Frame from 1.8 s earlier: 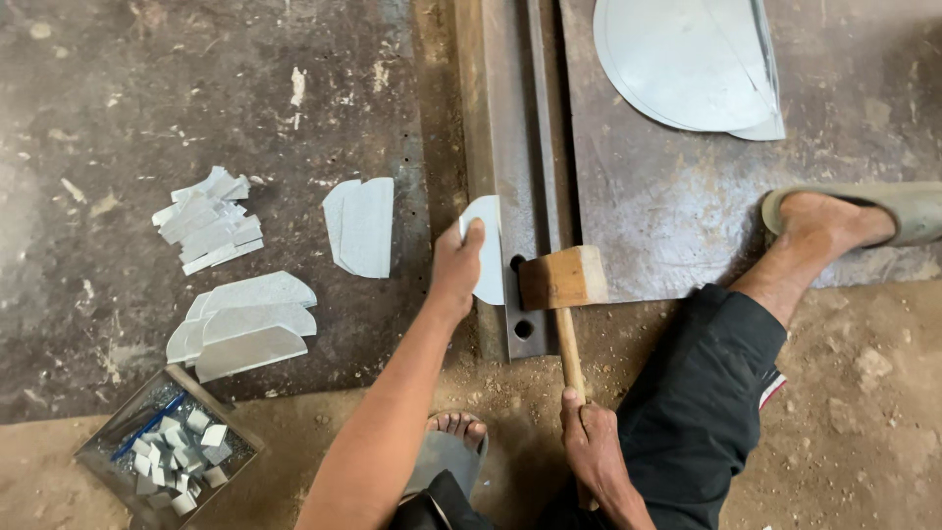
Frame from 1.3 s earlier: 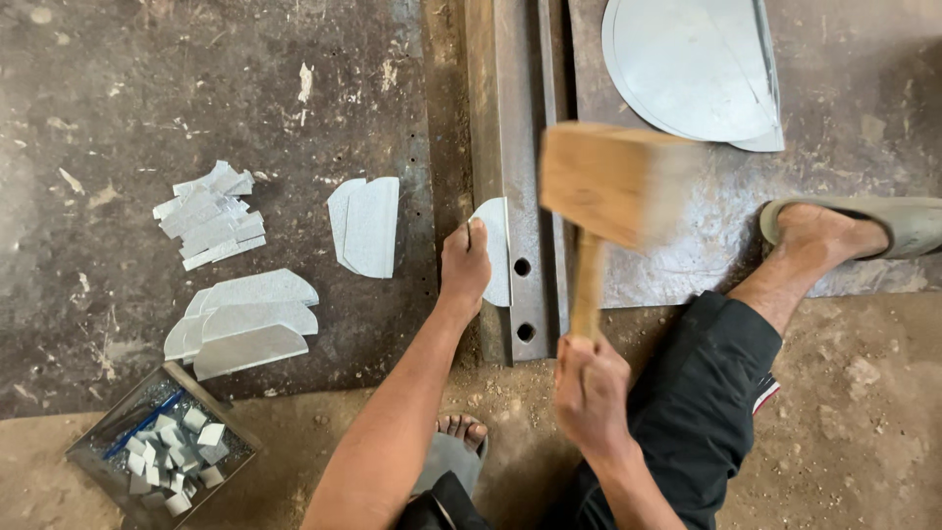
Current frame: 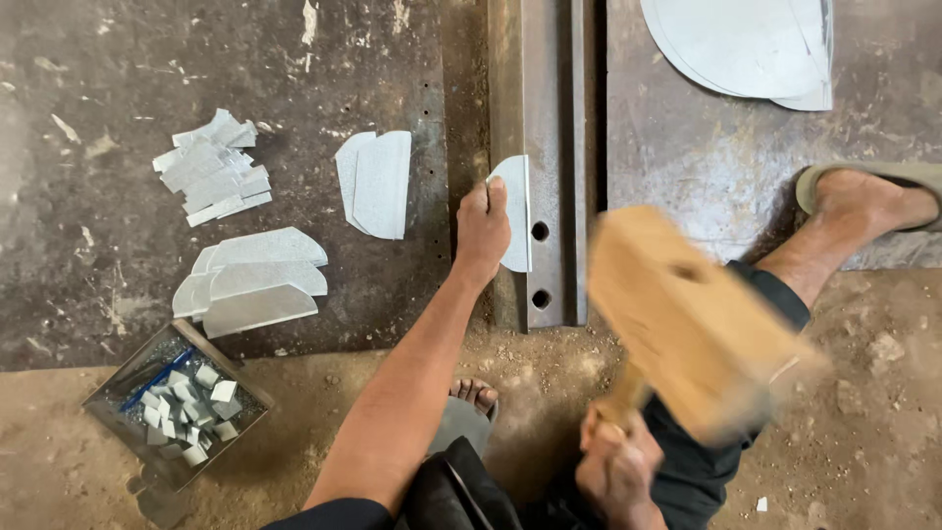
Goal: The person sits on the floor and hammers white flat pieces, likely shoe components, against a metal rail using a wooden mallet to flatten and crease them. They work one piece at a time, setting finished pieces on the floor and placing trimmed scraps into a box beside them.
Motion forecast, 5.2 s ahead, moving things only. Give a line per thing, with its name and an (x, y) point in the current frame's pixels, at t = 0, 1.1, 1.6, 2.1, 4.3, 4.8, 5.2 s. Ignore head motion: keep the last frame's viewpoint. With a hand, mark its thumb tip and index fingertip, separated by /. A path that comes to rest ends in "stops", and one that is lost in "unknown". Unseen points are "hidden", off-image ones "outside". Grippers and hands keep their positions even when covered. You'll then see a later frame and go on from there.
wooden mallet: (662, 353) (568, 232) (708, 218) (618, 238) hidden hidden (578, 251)
left hand: (498, 178)/(503, 202) (498, 182)/(504, 205) (500, 177)/(501, 205) (494, 192)/(508, 206) (478, 178)/(478, 183) (506, 181)/(514, 214) (502, 196)/(503, 188)
right hand: (609, 411)/(596, 414) (587, 348)/(586, 372) (642, 327)/(609, 345) (605, 340)/(593, 375) unknown

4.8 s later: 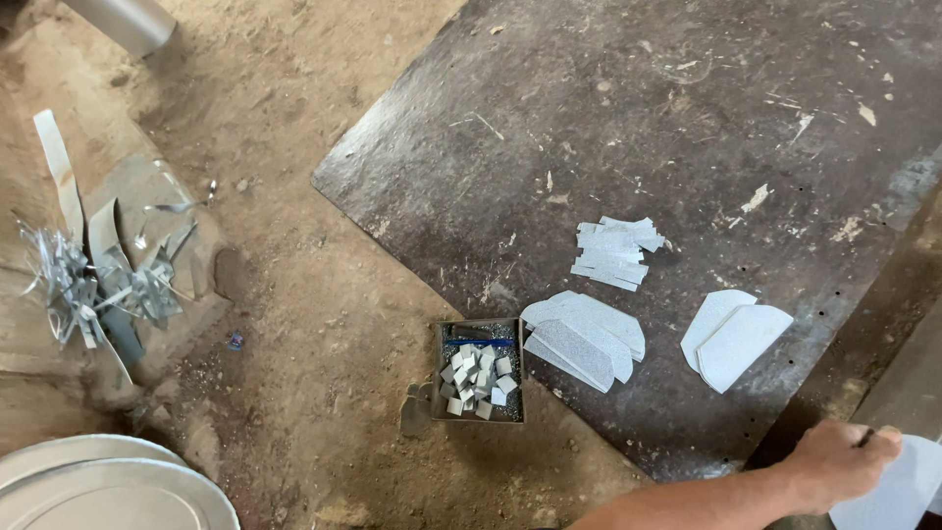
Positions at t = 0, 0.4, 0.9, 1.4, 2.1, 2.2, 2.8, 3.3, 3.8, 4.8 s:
small half-round sheet metal piece: (895, 489) (869, 496) (876, 501) (867, 502) (868, 501) (873, 504) (871, 504) (869, 501) (874, 501) (894, 498)
left hand: (890, 441)/(866, 476) (867, 450)/(872, 443) (893, 447)/(883, 474) (876, 444)/(868, 470) (882, 450)/(870, 474) (881, 449)/(865, 475) (878, 446)/(866, 474) (877, 447)/(863, 470) (882, 447)/(856, 473) (917, 481)/(916, 446)

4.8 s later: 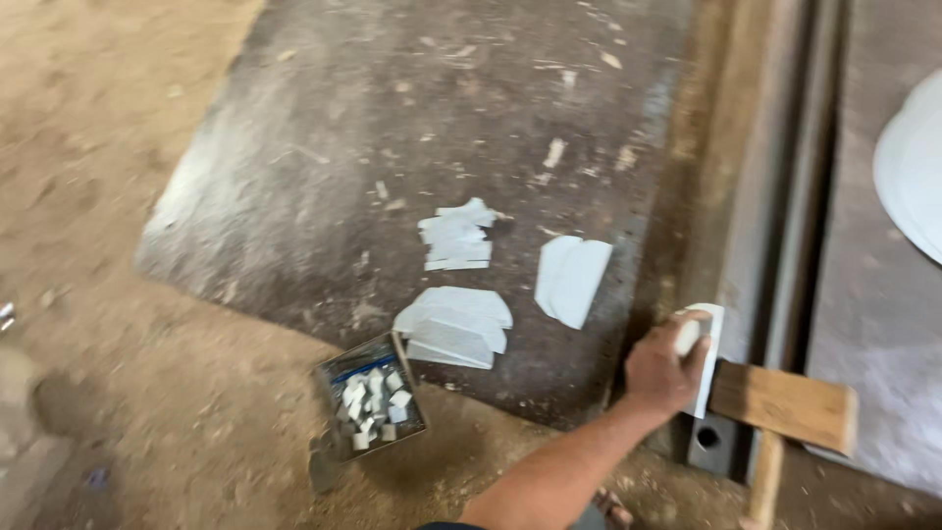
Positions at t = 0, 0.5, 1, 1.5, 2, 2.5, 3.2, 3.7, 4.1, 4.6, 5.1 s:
wooden mallet: hidden hidden (908, 468) (787, 446) outside (888, 391) (932, 387) (875, 388) (906, 450) (872, 468) (775, 451)
small half-round sheet metal piece: (701, 358) (700, 328) (706, 331) (703, 334) stops
left hand: (709, 338)/(702, 311) (696, 320)/(705, 307) (708, 330)/(707, 300) (701, 323)/(708, 295) (705, 318)/(713, 287) (703, 319)/(711, 285) (702, 316)/(709, 286) (704, 319)/(712, 288) (704, 320)/(706, 288) (702, 322)/(706, 291) (687, 347)/(721, 344)

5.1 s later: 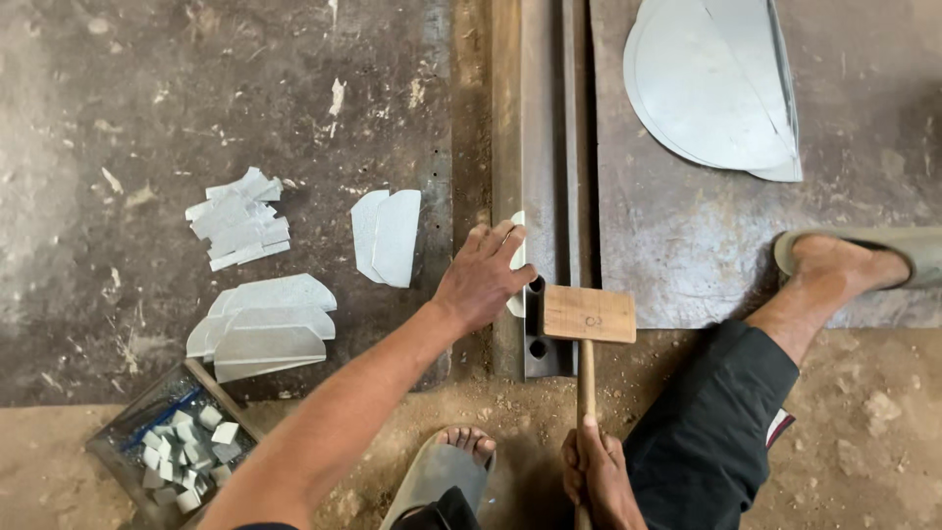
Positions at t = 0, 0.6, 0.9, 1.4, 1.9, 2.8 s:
wooden mallet: (587, 340) (582, 333) (573, 328) (569, 265) (640, 324) (584, 335)
left hand: (501, 275)/(528, 263) (501, 247)/(503, 248) (497, 244)/(498, 261) (497, 241)/(500, 255) (498, 242)/(494, 259) (529, 247)/(478, 218)
right hand: (589, 415)/(578, 457) (583, 416)/(577, 454) (571, 413)/(572, 444) (575, 362)/(571, 398) (592, 393)/(583, 428) (582, 429)/(578, 427)

